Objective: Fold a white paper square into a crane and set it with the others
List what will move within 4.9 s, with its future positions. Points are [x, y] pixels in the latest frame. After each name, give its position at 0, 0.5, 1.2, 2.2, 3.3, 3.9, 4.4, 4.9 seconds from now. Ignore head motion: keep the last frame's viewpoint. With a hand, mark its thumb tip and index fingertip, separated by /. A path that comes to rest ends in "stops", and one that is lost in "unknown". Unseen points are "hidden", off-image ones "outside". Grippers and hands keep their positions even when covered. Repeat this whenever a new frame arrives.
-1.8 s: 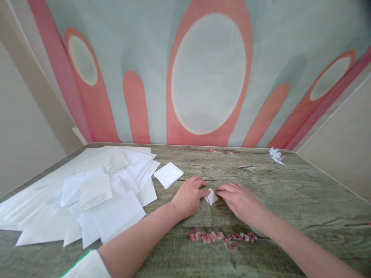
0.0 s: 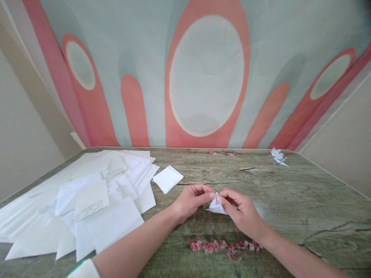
left hand: [215, 196]/[215, 198] [216, 199]/[214, 199] [217, 200]/[214, 202] [220, 204]/[216, 198] [219, 203]/[215, 204] [216, 197]/[213, 200] [215, 195]/[211, 199] [212, 194]/[216, 197]
right hand: [219, 199]/[219, 207] [219, 202]/[219, 210] [218, 203]/[218, 211] [217, 198]/[217, 205] [218, 199]/[219, 208] [218, 197]/[220, 203] [217, 200]/[218, 206] [220, 200]/[214, 202]

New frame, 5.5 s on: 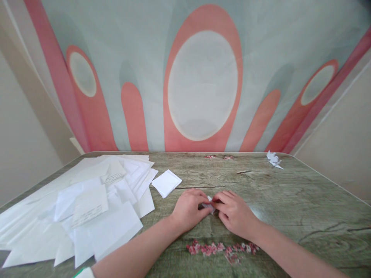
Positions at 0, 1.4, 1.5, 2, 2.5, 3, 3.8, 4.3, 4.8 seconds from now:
partly folded white paper crane: [209, 205] [210, 199] [211, 198] [214, 194] [212, 195] [211, 195] [212, 198] [212, 201] [213, 220]
left hand: [212, 211]/[213, 207] [211, 205]/[209, 195] [210, 203]/[210, 198] [208, 197]/[206, 189] [214, 205]/[212, 199] [210, 202]/[210, 194] [212, 205]/[212, 194] [210, 206]/[213, 196] [209, 224]/[215, 216]
right hand: [220, 210]/[211, 209] [213, 202]/[213, 205] [214, 201]/[214, 204] [218, 200]/[221, 204] [219, 205]/[213, 204] [219, 195]/[218, 189] [216, 199]/[214, 192] [216, 200]/[214, 196] [221, 218]/[216, 218]

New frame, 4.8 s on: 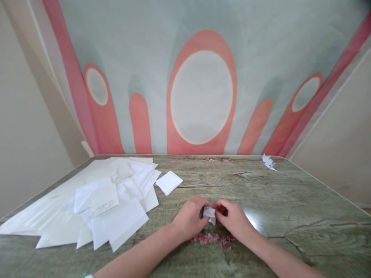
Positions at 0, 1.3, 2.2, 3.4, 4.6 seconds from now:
left hand: [206, 217]/[212, 211] [211, 217]/[214, 214] [211, 218]/[216, 211] [211, 213]/[214, 212] [212, 213]/[212, 211]

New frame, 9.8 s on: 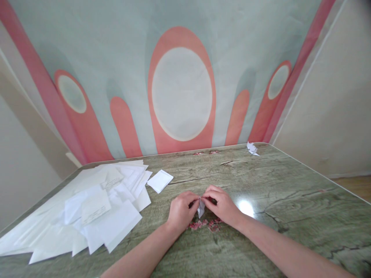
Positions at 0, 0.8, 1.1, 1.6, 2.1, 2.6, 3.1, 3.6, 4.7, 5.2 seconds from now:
left hand: [198, 200]/[202, 202] [200, 202]/[203, 203] [199, 202]/[203, 204] [200, 201]/[204, 203] [200, 201]/[204, 204] [206, 208]/[205, 204] stops
right hand: [204, 199]/[202, 201] [206, 198]/[202, 199] [205, 200]/[201, 201] [207, 198]/[205, 200] [207, 207]/[205, 205] [205, 203]/[206, 205] [204, 202]/[206, 206] [207, 203]/[206, 205] [207, 206]/[205, 207] [206, 205]/[206, 208]

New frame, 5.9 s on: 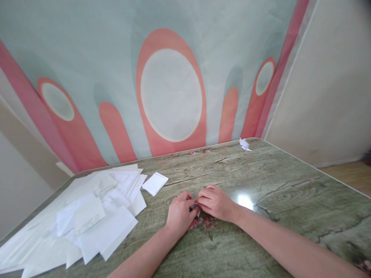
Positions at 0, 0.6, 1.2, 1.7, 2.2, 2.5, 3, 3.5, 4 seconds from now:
right hand: [200, 205]/[200, 206] [200, 206]/[200, 207] [204, 199]/[201, 201] [203, 204]/[200, 205] [204, 206]/[204, 208] [207, 208]/[204, 210] [208, 205]/[203, 210] [205, 206]/[202, 210] [203, 213]/[204, 216]

